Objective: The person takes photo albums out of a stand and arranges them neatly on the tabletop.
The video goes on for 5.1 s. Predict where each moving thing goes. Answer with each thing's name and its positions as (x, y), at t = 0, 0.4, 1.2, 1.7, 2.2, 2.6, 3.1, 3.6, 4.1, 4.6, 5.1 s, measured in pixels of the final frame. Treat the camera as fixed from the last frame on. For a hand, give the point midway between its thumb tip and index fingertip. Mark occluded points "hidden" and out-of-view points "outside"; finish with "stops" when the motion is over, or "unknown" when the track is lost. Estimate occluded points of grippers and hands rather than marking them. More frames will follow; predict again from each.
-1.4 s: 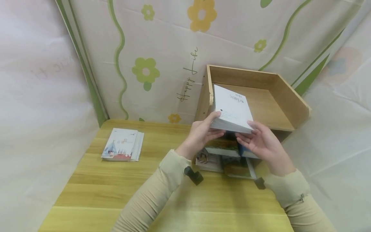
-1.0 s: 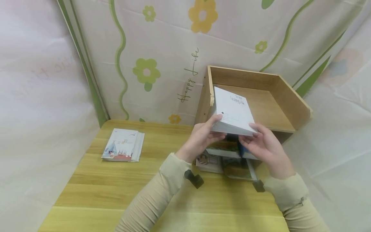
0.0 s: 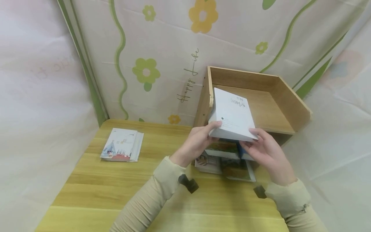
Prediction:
white photo album with Chinese title: (233, 115) (233, 116) (232, 119) (233, 121) (232, 122) (232, 125) (232, 130) (232, 135) (231, 138) (231, 139) (231, 142)
left hand: (224, 126) (223, 127) (221, 134) (220, 137) (220, 139) (218, 141) (217, 149) (217, 154) (216, 155) (213, 153) (212, 156)
right hand: (249, 128) (249, 129) (249, 133) (249, 137) (248, 139) (246, 142) (245, 149) (244, 154) (244, 158) stops

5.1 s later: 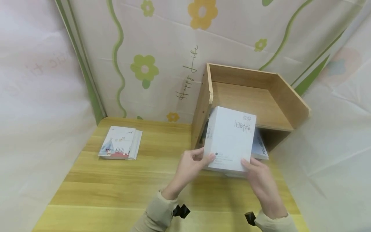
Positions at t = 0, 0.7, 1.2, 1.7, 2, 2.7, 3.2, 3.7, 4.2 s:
white photo album with Chinese title: (231, 140) (232, 140) (233, 139) (233, 140) (230, 140) (218, 143) (208, 145) (201, 146) (196, 148)
left hand: (212, 153) (211, 153) (211, 154) (210, 154) (208, 155) (196, 158) (187, 160) (179, 161) (176, 163)
right hand: (242, 158) (242, 159) (242, 159) (241, 160) (240, 160) (227, 164) (219, 165) (211, 165) (207, 166)

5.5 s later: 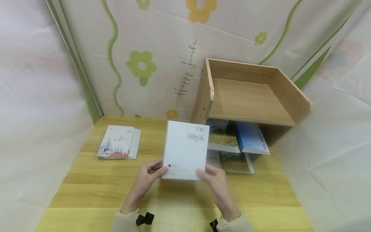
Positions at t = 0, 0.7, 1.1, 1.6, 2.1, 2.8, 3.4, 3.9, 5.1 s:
white photo album with Chinese title: (186, 150) (173, 148) (168, 146) (158, 145) (155, 144) (156, 143) stops
left hand: (166, 165) (155, 164) (151, 159) (146, 154) (143, 152) stops
right hand: (196, 168) (184, 165) (176, 164) (169, 163) (165, 158) stops

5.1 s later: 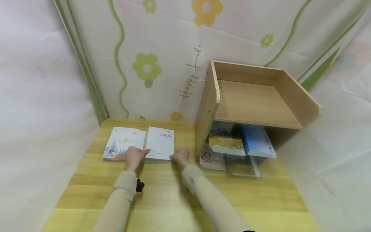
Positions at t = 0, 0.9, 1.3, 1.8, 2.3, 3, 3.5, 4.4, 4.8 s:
left hand: (145, 154) (144, 154) (142, 154) (143, 154) (143, 154) (149, 146) (174, 153) (199, 157) (203, 156)
right hand: (171, 160) (170, 158) (168, 158) (169, 158) (169, 158) (178, 165) (194, 169) (219, 169) (229, 165)

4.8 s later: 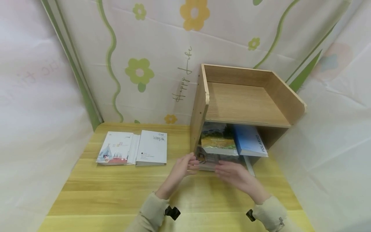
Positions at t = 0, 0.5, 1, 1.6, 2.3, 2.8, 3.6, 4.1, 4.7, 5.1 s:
left hand: (196, 157) (203, 153) (204, 148) (207, 145) (208, 144) (208, 144) (207, 145) stops
right hand: (222, 165) (230, 156) (233, 154) (234, 151) (232, 147) (231, 149) stops

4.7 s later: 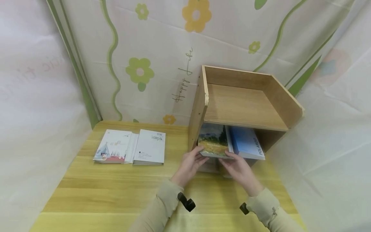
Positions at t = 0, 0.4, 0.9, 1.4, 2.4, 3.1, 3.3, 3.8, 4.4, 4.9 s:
left hand: (204, 148) (204, 148) (204, 148) (203, 150) (204, 156) (204, 159) (205, 158) (205, 159) stops
right hand: (226, 152) (227, 151) (226, 151) (226, 152) (226, 156) (226, 159) (226, 159) (226, 159) (226, 162) (225, 163)

